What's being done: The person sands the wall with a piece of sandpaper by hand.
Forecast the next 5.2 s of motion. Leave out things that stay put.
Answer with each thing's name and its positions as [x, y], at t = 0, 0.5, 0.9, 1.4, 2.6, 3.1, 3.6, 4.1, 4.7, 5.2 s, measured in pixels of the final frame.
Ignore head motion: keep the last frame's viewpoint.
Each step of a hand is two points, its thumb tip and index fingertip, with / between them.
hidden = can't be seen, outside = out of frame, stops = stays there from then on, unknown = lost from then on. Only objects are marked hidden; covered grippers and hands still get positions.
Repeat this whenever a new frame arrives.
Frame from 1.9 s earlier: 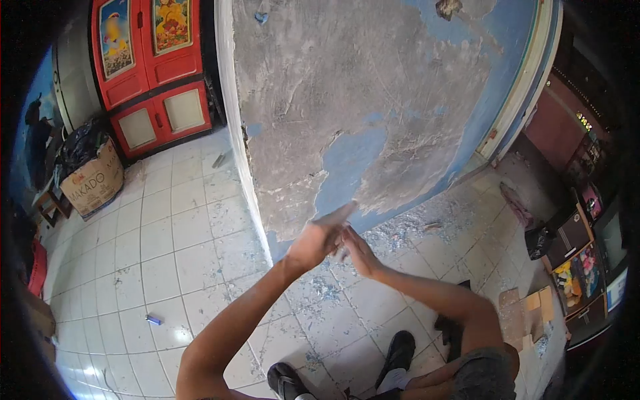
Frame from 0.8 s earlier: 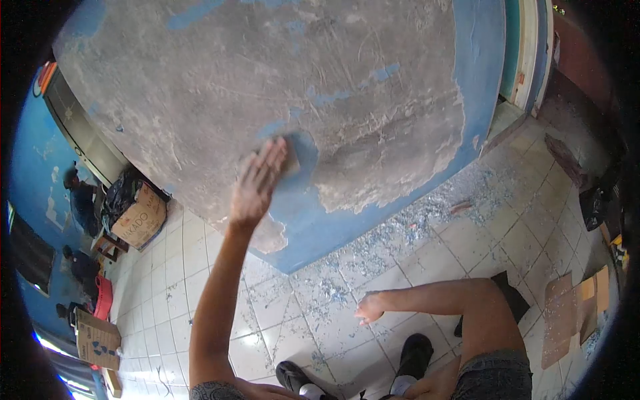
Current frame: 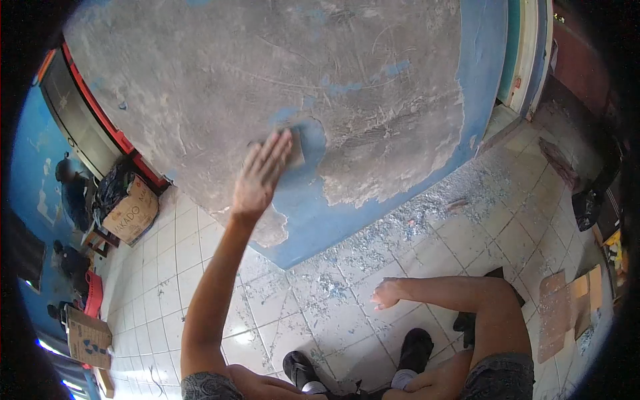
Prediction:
piece of sandpaper: [286, 149] [300, 198] [303, 182] [279, 151] [308, 179] [299, 140] [307, 178] [297, 133] [304, 162] [291, 116]
left hand: [279, 175]/[294, 149] [287, 196]/[307, 181] [287, 188]/[308, 169] [269, 179]/[286, 154] [295, 182]/[313, 161] [314, 178]/[311, 139] [321, 199]/[323, 160] [315, 175]/[310, 133] [320, 192]/[315, 148] [315, 163]/[304, 114]
right hand: [376, 311]/[376, 302] [374, 308]/[375, 298] [375, 306]/[377, 296] [380, 308]/[378, 299] [386, 300]/[387, 291] [390, 302]/[392, 293] [388, 300]/[389, 291] stops

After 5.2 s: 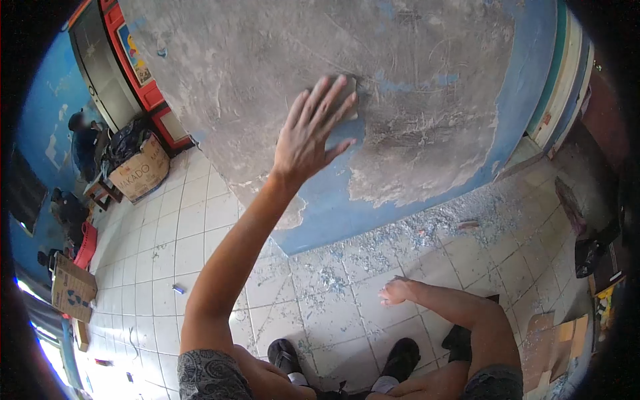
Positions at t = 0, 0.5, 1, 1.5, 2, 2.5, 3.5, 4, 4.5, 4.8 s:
piece of sandpaper: [339, 102] [339, 165] [341, 151] [336, 125] [336, 164] [334, 140] [328, 154] [333, 124] [337, 165] [335, 148]
left hand: [352, 155]/[354, 103] [345, 195]/[351, 154] [350, 183]/[356, 140] [347, 165]/[349, 119] [340, 192]/[350, 154] [338, 172]/[342, 132] [331, 180]/[332, 138] [341, 167]/[341, 124] [341, 190]/[348, 150] [340, 182]/[341, 140]

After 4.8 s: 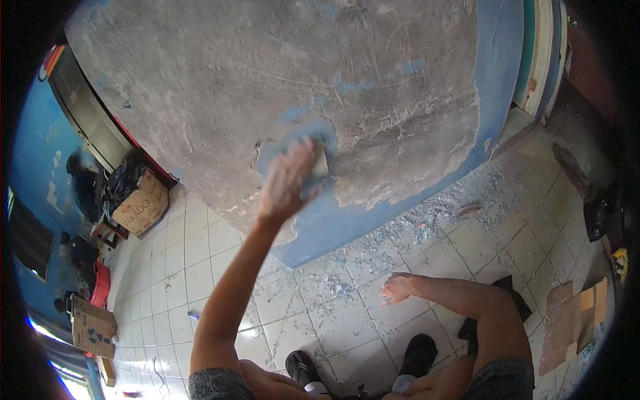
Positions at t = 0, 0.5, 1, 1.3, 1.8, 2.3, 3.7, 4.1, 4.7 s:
piece of sandpaper: [310, 160] [315, 182] [301, 128] [318, 172] [302, 136] [299, 123] [315, 188] [311, 182] [310, 130]
left hand: [322, 192]/[314, 151] [321, 200]/[319, 161] [313, 173]/[314, 134] [322, 196]/[326, 158] [310, 177]/[312, 137] [316, 162]/[311, 120] [315, 205]/[318, 170] [315, 211]/[321, 176] [320, 161]/[314, 120]

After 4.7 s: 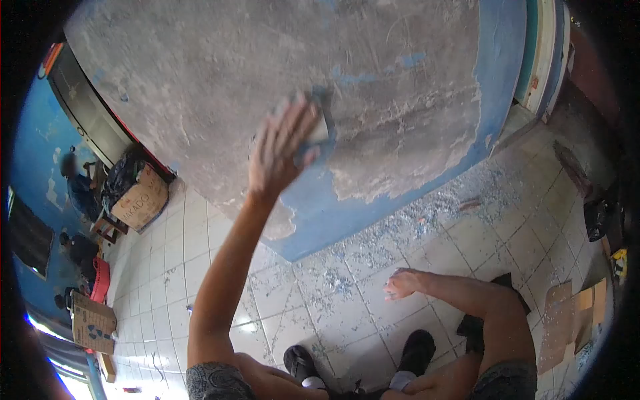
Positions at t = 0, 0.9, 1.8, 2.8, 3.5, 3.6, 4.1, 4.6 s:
piece of sandpaper: [308, 122] [289, 108] [356, 238] [283, 136] [286, 157] [281, 155] [304, 164] [308, 174]
left hand: [318, 154]/[313, 112] [306, 146]/[299, 105] [348, 221]/[353, 231] [344, 361]/[345, 319] [330, 357]/[331, 335] [331, 355]/[332, 334] [331, 344]/[330, 321] [337, 338]/[339, 310]
right hand: [387, 302]/[392, 291] [391, 302]/[397, 292] [362, 237]/[355, 238] [292, 143]/[258, 142] [272, 198]/[254, 170] [272, 194]/[253, 168] [299, 200]/[278, 178] [299, 205]/[278, 183]

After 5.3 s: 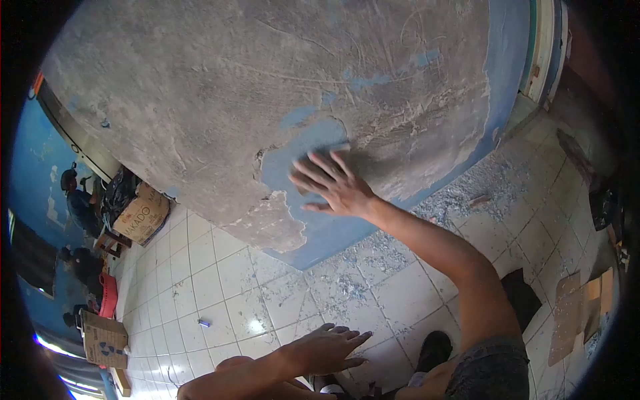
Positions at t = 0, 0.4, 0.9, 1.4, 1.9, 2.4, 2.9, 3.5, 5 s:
piece of sandpaper: hidden hidden [330, 177] [310, 159] [319, 124] [313, 147] [315, 179] [306, 165] [302, 127]
left hand: [364, 362]/[367, 333] [364, 359]/[368, 328] [369, 354]/[371, 325] [369, 358]/[371, 327] [369, 360]/[370, 330] [372, 361]/[373, 331] [371, 364]/[373, 335] [367, 369]/[369, 340] [378, 391]/[386, 357]

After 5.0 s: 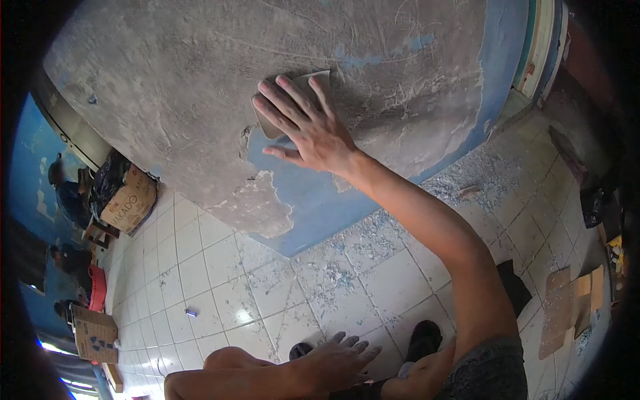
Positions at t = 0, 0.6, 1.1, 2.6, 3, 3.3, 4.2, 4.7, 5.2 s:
piece of sandpaper: [291, 104] [303, 175] [302, 173] [306, 100] [300, 110] [304, 157] [280, 142] [285, 145] [290, 149]
left hand: [369, 381]/[377, 346] [368, 365]/[373, 328] [363, 363]/[368, 327] [358, 359]/[365, 325] [361, 355]/[366, 321] [353, 356]/[359, 322] [360, 360]/[366, 324] [359, 354]/[362, 317] [354, 337]/[352, 302]
right hand: [267, 162]/[256, 111] [287, 208]/[267, 175] [290, 204]/[270, 174] [273, 159]/[278, 103] [272, 171]/[272, 117] [279, 193]/[272, 145] [263, 195]/[250, 148] unknown

